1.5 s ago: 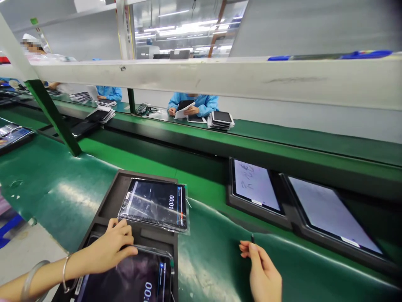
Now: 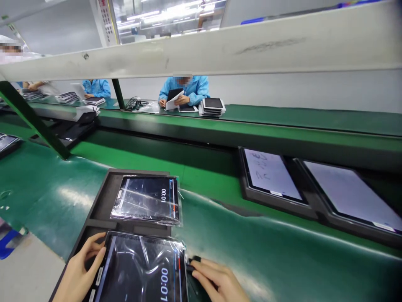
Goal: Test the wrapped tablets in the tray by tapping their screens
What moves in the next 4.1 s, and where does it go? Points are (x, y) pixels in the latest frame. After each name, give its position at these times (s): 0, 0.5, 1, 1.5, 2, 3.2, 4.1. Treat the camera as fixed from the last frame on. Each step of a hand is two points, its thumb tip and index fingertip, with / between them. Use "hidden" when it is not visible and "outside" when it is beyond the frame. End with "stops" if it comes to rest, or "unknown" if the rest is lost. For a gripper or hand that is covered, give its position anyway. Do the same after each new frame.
left hand: (102, 248)/(101, 236) (170, 220)/(176, 213) (114, 177)/(117, 174) (140, 194)/(147, 188) (158, 263)/(153, 257) outside (168, 212)/(176, 205)
right hand: (194, 268)/(186, 277) (225, 238)/(214, 237) (227, 234)/(215, 238) (202, 223)/(195, 220) (219, 222)/(211, 222) (218, 221)/(209, 222) (218, 222)/(209, 225)

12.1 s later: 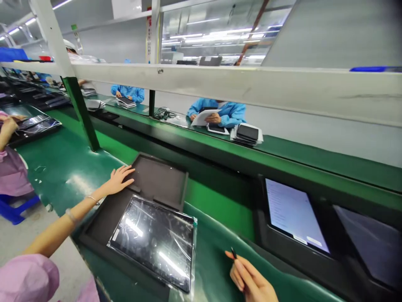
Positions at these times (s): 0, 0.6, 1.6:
black cable with plug: hidden (249, 257) outside
black foam tray: (146, 206) (177, 225) (177, 225)
plastic-wrapped tablet: (156, 241) (156, 241) (184, 275)
left hand: (136, 180)/(138, 172) (159, 224)/(170, 224) (170, 215)/(175, 209)

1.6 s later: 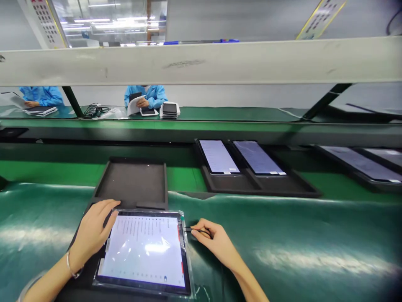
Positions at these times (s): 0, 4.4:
black cable with plug: (190, 230) (151, 199)
plastic-wrapped tablet: (144, 250) (122, 136)
left hand: (114, 211)/(119, 202) (152, 201)/(152, 206)

